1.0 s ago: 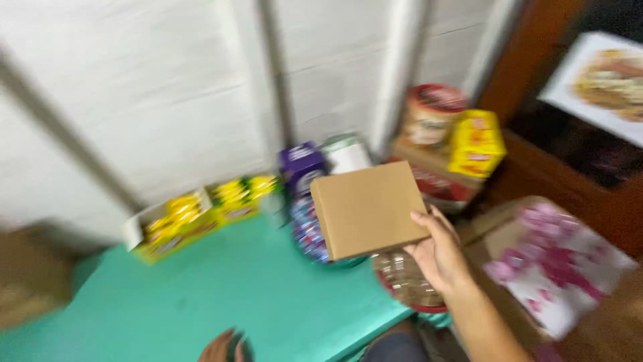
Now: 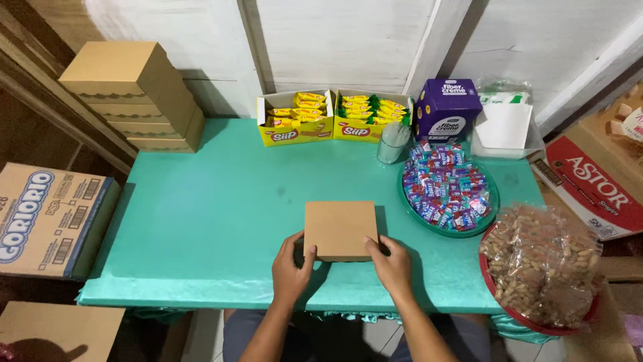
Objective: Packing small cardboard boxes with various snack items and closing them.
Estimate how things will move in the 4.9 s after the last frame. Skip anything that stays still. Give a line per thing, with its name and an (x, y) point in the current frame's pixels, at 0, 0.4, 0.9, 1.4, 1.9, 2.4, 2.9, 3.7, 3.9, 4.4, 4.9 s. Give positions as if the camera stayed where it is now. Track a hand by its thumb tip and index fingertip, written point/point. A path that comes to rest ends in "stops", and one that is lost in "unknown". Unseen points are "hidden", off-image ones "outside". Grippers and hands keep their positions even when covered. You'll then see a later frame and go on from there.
small brown cardboard box with hinged lid: (341, 229) (341, 230) (340, 231) (341, 229) (340, 234) (338, 240) (341, 229) (339, 220) (340, 223) (340, 214) (351, 195)
left hand: (312, 247)/(307, 232) (312, 246)/(306, 232) (330, 262)/(298, 226) (327, 261)/(297, 224) (328, 262)/(300, 225) (322, 258)/(299, 225) (325, 252)/(307, 225) (324, 251)/(303, 223) (323, 251)/(304, 223) (309, 245)/(303, 229) (305, 244)/(302, 232)
right hand: (367, 239)/(368, 242) (367, 241)/(364, 243) (350, 263)/(367, 227) (349, 257)/(336, 237) (348, 265)/(337, 239) (346, 269)/(339, 242) (344, 202)/(341, 180) (333, 172)/(334, 172) (334, 176)/(334, 178) (340, 162)/(336, 148) (378, 232)/(389, 214)

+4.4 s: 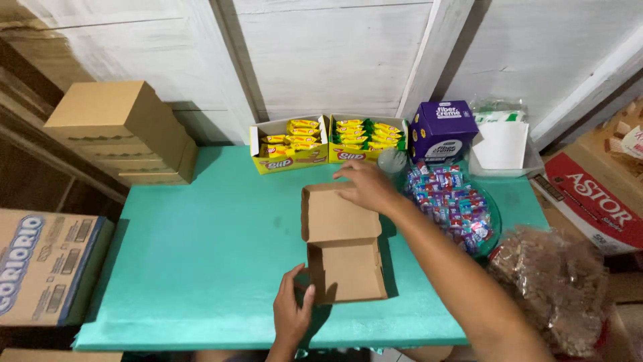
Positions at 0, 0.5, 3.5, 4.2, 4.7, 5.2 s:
small brown cardboard box with hinged lid: (343, 244) (353, 224) (353, 224) (353, 224) (352, 251) (346, 252)
plastic cup with pink lid: hidden hidden outside outside (520, 237) (343, 278)
right hand: (340, 194)/(335, 178) (382, 268)/(393, 246) outside outside (501, 252)/(521, 214) (332, 297)/(338, 256)

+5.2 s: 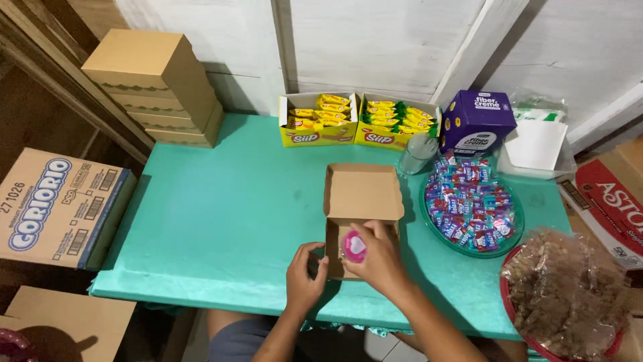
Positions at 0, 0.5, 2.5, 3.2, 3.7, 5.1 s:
plastic cup with pink lid: (355, 247) (340, 240) (345, 239) stops
thin clear straw: hidden hidden (442, 133) (368, 225) (348, 224) hidden
right hand: (343, 262)/(354, 224) (336, 253)/(342, 235) (442, 134)/(444, 133) (380, 229)/(375, 226) (361, 227)/(358, 223) (539, 249)/(543, 238)

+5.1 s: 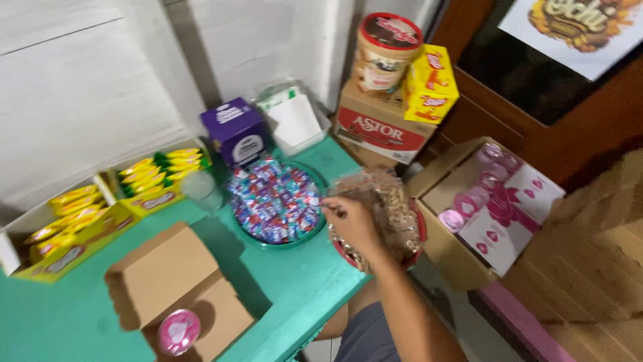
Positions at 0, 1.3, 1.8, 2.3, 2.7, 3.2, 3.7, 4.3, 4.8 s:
small clear bag of peanuts: hidden (386, 195) (386, 196) (349, 207) (239, 277) (199, 317) (191, 316) (190, 318) (188, 321)
right hand: (323, 211)/(321, 200) (392, 199)/(399, 188) (393, 198)/(397, 189) (354, 204)/(361, 203) (242, 271)/(248, 264) (201, 309)/(206, 300) (200, 320)/(198, 291) (198, 323)/(196, 307) (201, 323)/(204, 308)

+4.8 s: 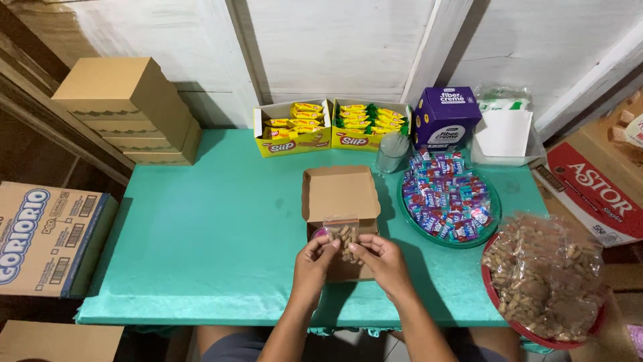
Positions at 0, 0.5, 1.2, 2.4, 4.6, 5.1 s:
small clear bag of peanuts: (343, 239) (345, 240) (348, 238) (361, 239) (367, 245) (367, 245)
left hand: (337, 242)/(337, 242) (335, 240)/(326, 230) (341, 249)/(347, 231) (357, 256)/(369, 241) unknown
right hand: (351, 247)/(353, 239) (355, 243)/(362, 234) (354, 249)/(354, 231) (391, 245)/(394, 232) (462, 165)/(477, 162) (454, 170)/(469, 163)

